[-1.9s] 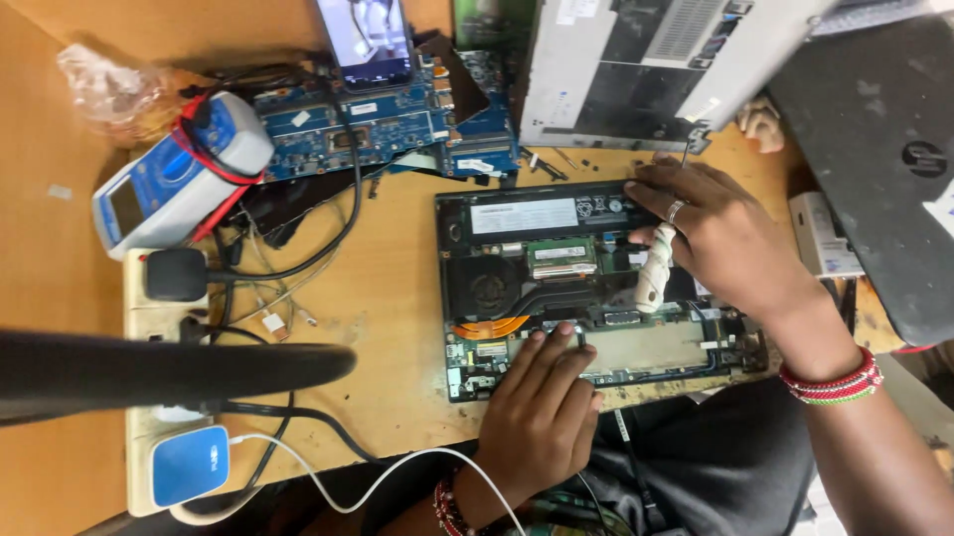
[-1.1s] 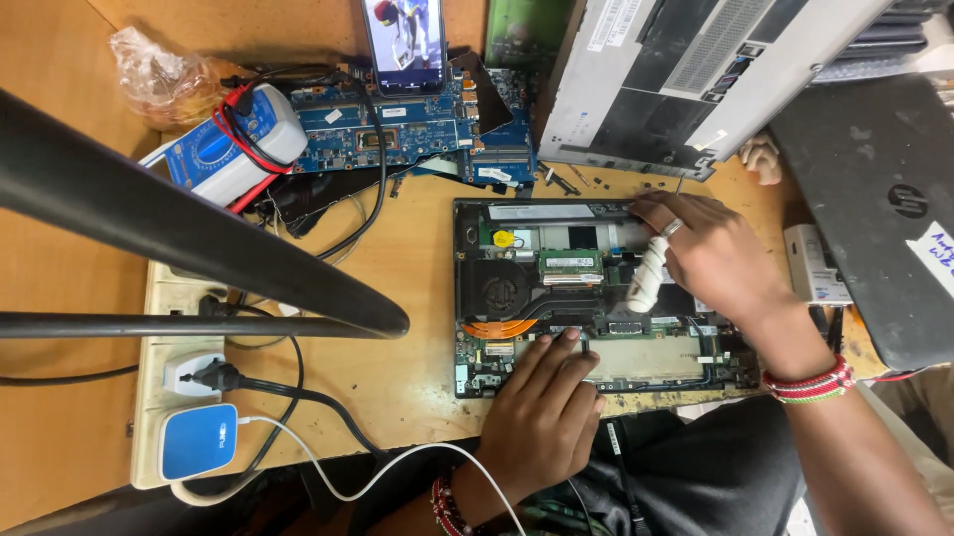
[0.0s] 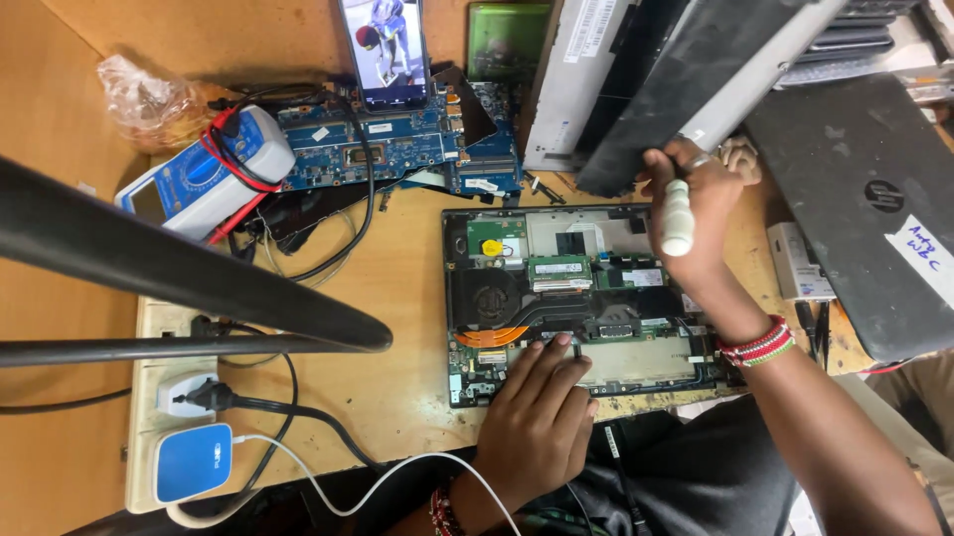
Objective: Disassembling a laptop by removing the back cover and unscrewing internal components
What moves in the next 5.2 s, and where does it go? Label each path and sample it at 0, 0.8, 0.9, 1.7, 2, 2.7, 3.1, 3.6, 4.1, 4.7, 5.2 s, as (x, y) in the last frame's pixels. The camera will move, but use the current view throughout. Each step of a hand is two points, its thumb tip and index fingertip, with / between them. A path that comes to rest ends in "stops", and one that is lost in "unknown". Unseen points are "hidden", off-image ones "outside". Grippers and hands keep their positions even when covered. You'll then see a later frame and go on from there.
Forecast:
flat black laptop battery: (666, 83) (628, 83) (620, 83) (607, 79) stops
screwdriver with white taped handle: (678, 205) (627, 209) (617, 207) (591, 186) (590, 190) (628, 440) (632, 442) (620, 456) (588, 463) (552, 479) (599, 429)
left hand: (593, 404)/(588, 390) (597, 408)/(591, 394) (597, 408)/(592, 392) (598, 408)/(591, 393) (597, 407)/(590, 393) (547, 420)/(561, 399) (547, 420)/(558, 409) (537, 427)/(560, 408) (512, 439)/(552, 416) (504, 449)/(539, 422) (514, 434)/(540, 396)
right hand: (647, 146)/(649, 176) (612, 150)/(615, 165) (607, 148)/(614, 157) (593, 140)/(626, 145) (589, 151)/(616, 151) (561, 412)/(537, 408) (567, 413)/(549, 417) (552, 422)/(546, 414) (525, 434)/(515, 419) (519, 438)/(509, 410) (514, 368)/(513, 371)

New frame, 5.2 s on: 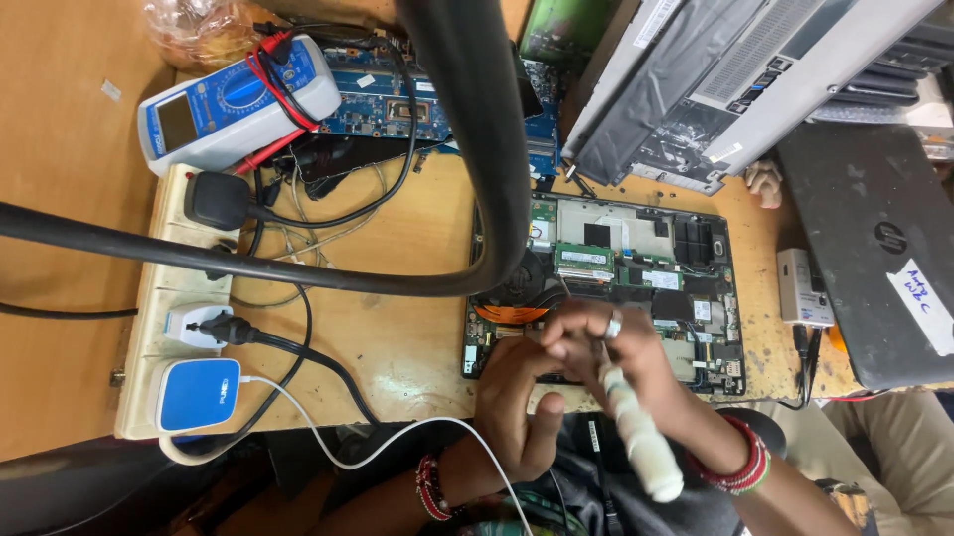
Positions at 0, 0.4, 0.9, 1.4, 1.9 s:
screwdriver with white taped handle: (626, 409) (529, 248) (451, 117) (439, 133) (570, 223)
left hand: (554, 400)/(571, 371) (577, 398)/(582, 371) (600, 396)/(596, 375) (608, 394)/(604, 377) (618, 393)/(611, 380)
right hand: (546, 342)/(545, 344) (506, 171)/(514, 171) (467, 100)/(454, 93) (462, 101)/(452, 91) (573, 186)/(591, 191)

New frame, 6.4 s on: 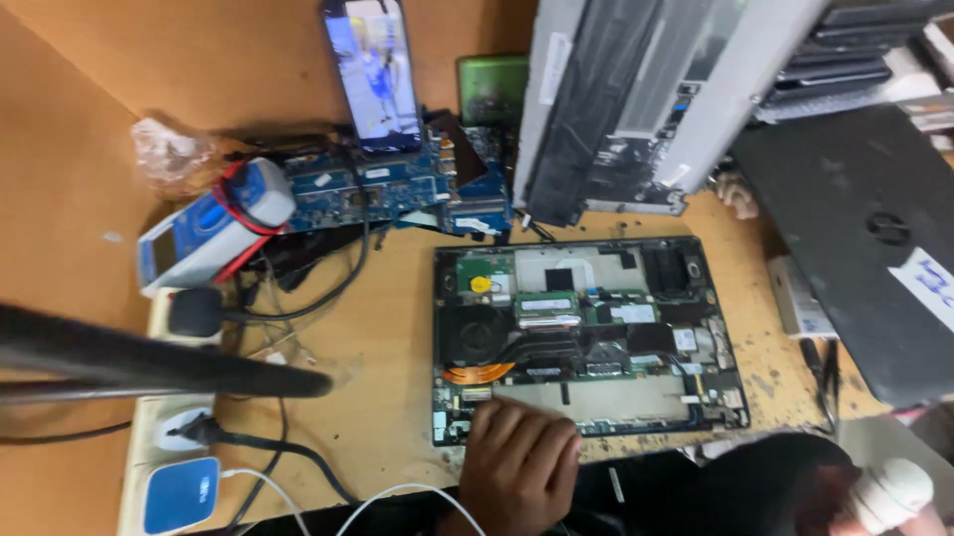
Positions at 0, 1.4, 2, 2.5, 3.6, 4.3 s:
screwdriver with white taped handle: (879, 499) (933, 452) (907, 445) (896, 440) (891, 446) (861, 446)
left hand: (579, 438)/(573, 439) (619, 433)/(588, 420) (612, 436)/(582, 418) stops
right hand: (842, 522)/(844, 478) (867, 437)/outside (854, 432)/outside (838, 427)/outside (844, 430)/outside (824, 441)/outside

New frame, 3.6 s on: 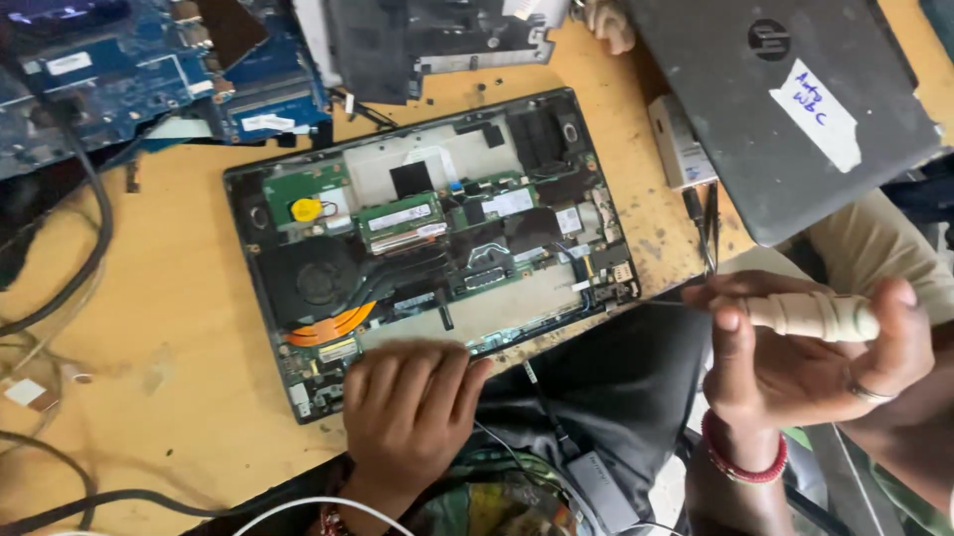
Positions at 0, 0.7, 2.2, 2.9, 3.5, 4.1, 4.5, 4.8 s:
screwdriver with white taped handle: (778, 313) (747, 314) (719, 297) (710, 290) (712, 279) (708, 288) (712, 299) (721, 301)
left hand: (495, 362)/(463, 356) (494, 356)/(463, 354) (507, 416)/(471, 420) (497, 480)/(491, 454) (433, 446)/(439, 426) (431, 421)/(437, 406) (447, 409)/(446, 402) (446, 400)/(449, 402)
right hand: (729, 297)/(896, 290) (709, 311)/(868, 294) (684, 288)/(686, 282) (691, 290)/(678, 289) (682, 277)/(676, 291) (671, 288)/(673, 296) (660, 301)/(714, 246) (659, 310)/(711, 255)

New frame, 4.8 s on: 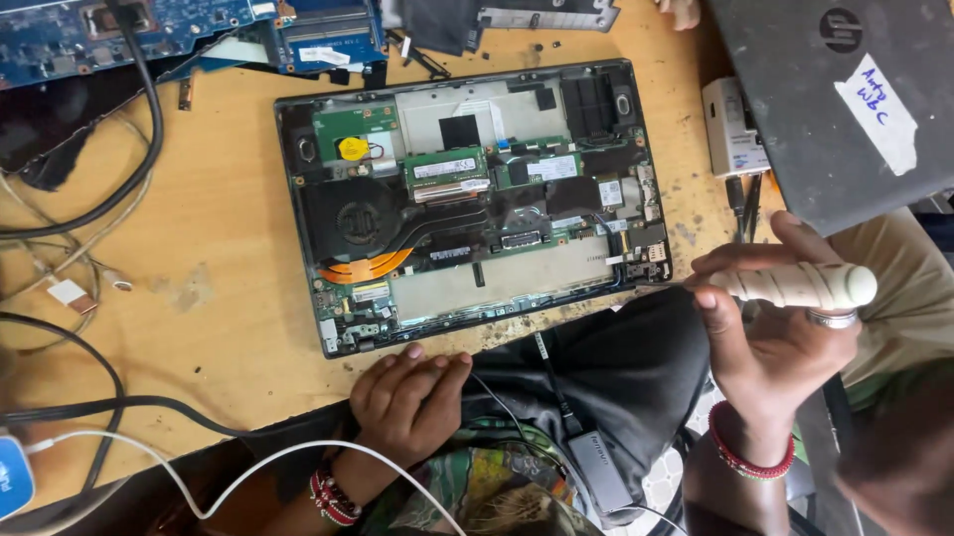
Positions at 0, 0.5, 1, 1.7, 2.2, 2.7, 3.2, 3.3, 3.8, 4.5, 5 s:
screwdriver with white taped handle: (768, 286) (768, 279) (750, 283) (745, 280) (742, 290) (730, 285) (728, 278) (728, 282) (727, 286) (724, 275) (722, 276)
left hand: (466, 361)/(469, 362) (454, 360)/(468, 361) (468, 364)/(466, 362) (469, 370)/(470, 367) (472, 376)/(469, 372) (582, 460)/(590, 445) (579, 466)/(566, 453) (581, 464)/(584, 445) (578, 459)/(587, 440) (582, 453)/(606, 432) (584, 459)/(606, 435)
right hand: (701, 289)/(762, 239) (691, 287)/(756, 236) (689, 282)/(766, 226) (691, 274)/(705, 271) (684, 291)/(758, 210) (672, 283)/(687, 259) (666, 280)/(691, 218) (665, 281)/(682, 226) (662, 285)/(674, 234) (655, 278)/(654, 247) (647, 283)/(645, 255)

